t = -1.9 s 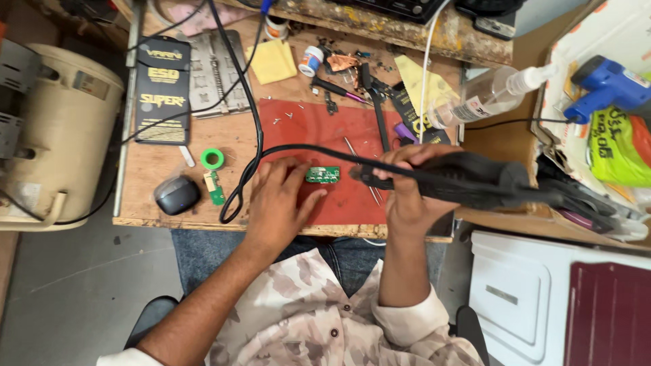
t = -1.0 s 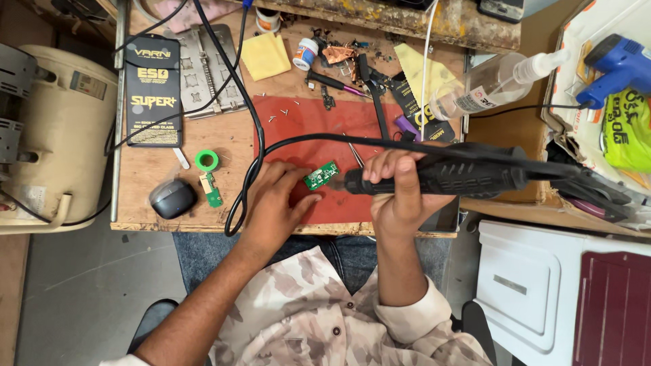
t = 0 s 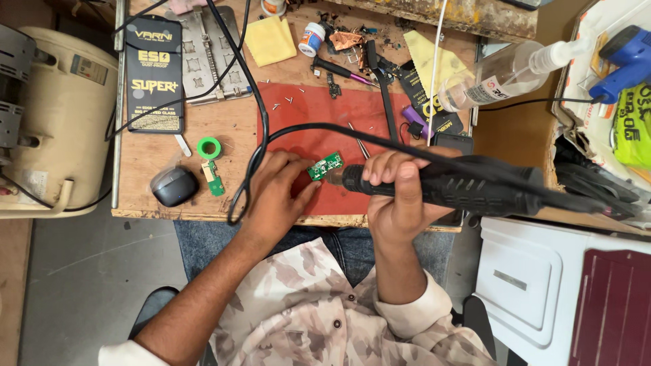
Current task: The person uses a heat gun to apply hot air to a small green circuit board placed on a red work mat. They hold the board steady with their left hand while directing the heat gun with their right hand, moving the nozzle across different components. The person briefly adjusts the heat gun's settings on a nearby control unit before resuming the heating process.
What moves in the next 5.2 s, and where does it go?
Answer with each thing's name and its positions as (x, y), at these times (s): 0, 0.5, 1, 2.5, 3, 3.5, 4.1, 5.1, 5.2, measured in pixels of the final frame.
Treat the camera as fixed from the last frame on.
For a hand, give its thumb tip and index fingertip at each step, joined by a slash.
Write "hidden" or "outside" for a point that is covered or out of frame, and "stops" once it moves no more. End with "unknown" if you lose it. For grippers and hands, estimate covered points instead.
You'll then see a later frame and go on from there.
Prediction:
black heat gun: (446, 184) (437, 189) (439, 192) (423, 182) (426, 179) (431, 177) (451, 170) (428, 180) (434, 180)
left hand: (316, 186)/(313, 163) (316, 186)/(306, 158) (317, 187)/(305, 156) (316, 186)/(309, 164) (316, 186)/(308, 164) (316, 187)/(308, 163) (325, 198)/(308, 159) (329, 203)/(305, 154) (329, 201)/(306, 153)
right hand: (406, 166)/(422, 162) (398, 166)/(419, 160) (395, 162)/(420, 159) (386, 160)/(406, 155) (388, 153)/(400, 157) (394, 149)/(417, 141) (414, 145)/(434, 143) (390, 148)/(413, 143) (397, 144)/(422, 142)

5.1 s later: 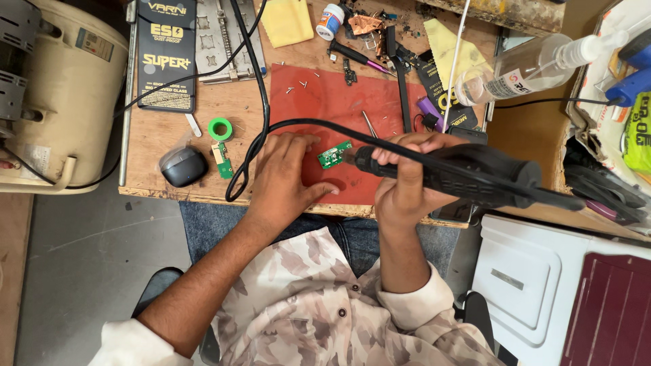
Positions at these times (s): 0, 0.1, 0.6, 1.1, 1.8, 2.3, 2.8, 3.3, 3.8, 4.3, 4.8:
black heat gun: (448, 172) (454, 171) (456, 169) (432, 176) (468, 164) (433, 174) (469, 163) (450, 169) (436, 175) (480, 159) (450, 169)
left hand: (337, 192)/(315, 141) (337, 190)/(316, 139) (336, 191)/(315, 140) (336, 190)/(316, 140) (331, 184)/(317, 149) (330, 182)/(316, 146) (330, 183)/(318, 148) (331, 184)/(318, 147) (330, 185)/(319, 147) (327, 187)/(327, 143) (327, 181)/(325, 155)
right hand: (409, 136)/(433, 133) (417, 133)/(443, 131) (419, 130)/(446, 130) (393, 149)/(417, 138) (431, 135)/(453, 136) (398, 146)/(419, 136) (437, 137)/(454, 134) (420, 128)/(443, 123) (400, 147)/(421, 139) (449, 129)/(450, 139) (415, 136)/(427, 137)

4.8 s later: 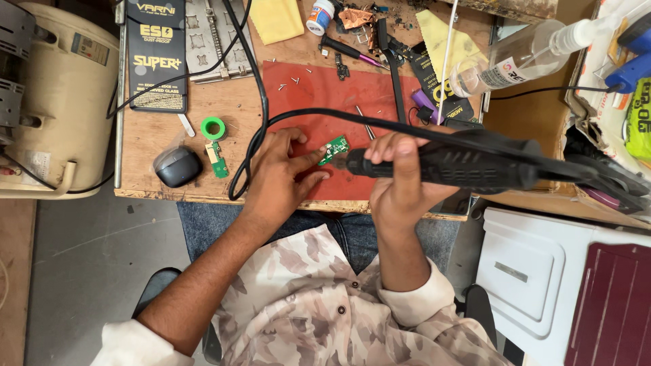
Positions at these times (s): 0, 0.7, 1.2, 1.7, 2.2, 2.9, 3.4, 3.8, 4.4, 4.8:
black heat gun: (444, 164) (475, 153) (436, 163) (456, 154) (442, 159) (458, 156) (439, 161) (429, 166) (455, 155) (421, 167)
left hand: (324, 180)/(321, 153) (327, 184)/(320, 153) (327, 187)/(315, 140) stops
right hand: (407, 131)/(420, 132) (442, 124)/(448, 131) (398, 134)/(417, 130) (423, 113)/(447, 109) (405, 124)/(424, 122) (423, 115)/(447, 113) (400, 130)/(422, 124) (389, 139)/(411, 131) (417, 124)/(441, 122) (379, 142)/(404, 133)

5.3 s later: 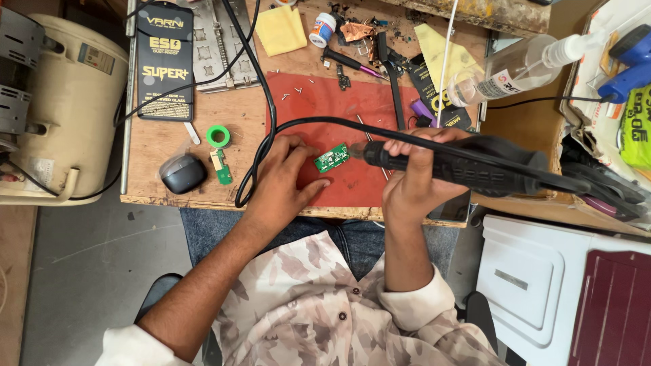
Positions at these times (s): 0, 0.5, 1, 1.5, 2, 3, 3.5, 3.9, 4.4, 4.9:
black heat gun: (455, 165) (431, 174) (443, 171) (448, 170) (428, 176) (421, 179) (466, 162) (452, 167) (459, 164) (476, 161)
left hand: (326, 185)/(316, 153) (327, 185)/(315, 152) (326, 185)/(316, 153) (326, 185)/(315, 152) (326, 185)/(316, 152) (325, 186)/(325, 151) (325, 185)/(326, 153) (323, 180)/(323, 160) (328, 190)/(321, 160) (313, 162)/(305, 163)
right hand: (423, 125)/(446, 124) (396, 142)/(419, 137) (408, 138)/(433, 133) (414, 136)/(436, 131) (391, 150)/(414, 142) (383, 158)/(403, 145) (432, 136)/(454, 135) (419, 131)/(437, 129) (425, 136)/(443, 135) (446, 131)/(469, 129)

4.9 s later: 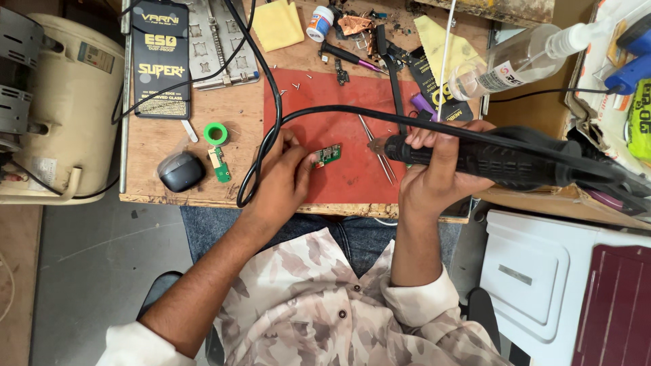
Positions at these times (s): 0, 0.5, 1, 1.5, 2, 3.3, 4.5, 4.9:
black heat gun: (478, 156) (442, 167) (450, 169) (441, 170) (455, 162) (453, 161) (440, 164) (442, 163)
left hand: (313, 158)/(305, 160) (292, 164)/(299, 137) (313, 176)/(314, 147) (315, 176)/(315, 147) (317, 178)/(318, 149) (319, 182)/(320, 149) (319, 175)/(312, 151) (318, 176)/(313, 151)
right hand: (448, 125)/(471, 123) (408, 138)/(427, 133) (418, 134)/(443, 132) (408, 138)/(420, 139) (423, 124)/(448, 126) (419, 141)/(426, 140) (405, 145)/(418, 142) (410, 132)/(430, 126)

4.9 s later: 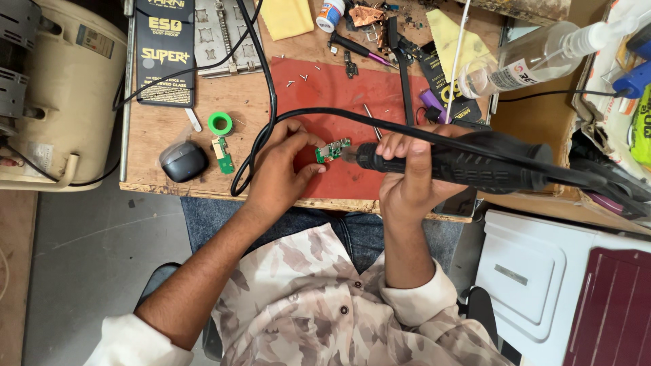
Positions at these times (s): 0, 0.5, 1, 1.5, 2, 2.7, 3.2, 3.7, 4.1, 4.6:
black heat gun: (454, 162) (459, 162) (467, 158) (467, 152) (460, 154) (450, 156) (450, 155) stops
left hand: (321, 171)/(317, 146) (319, 173)/(317, 149) (317, 171)/(319, 145) (316, 168)/(321, 143) (310, 163)/(323, 140) stops
right hand: (422, 128)/(442, 123) (431, 129)/(448, 126) (436, 132)/(455, 127) (433, 128)/(445, 130) (422, 131)/(436, 131) (411, 125)/(431, 123) unknown

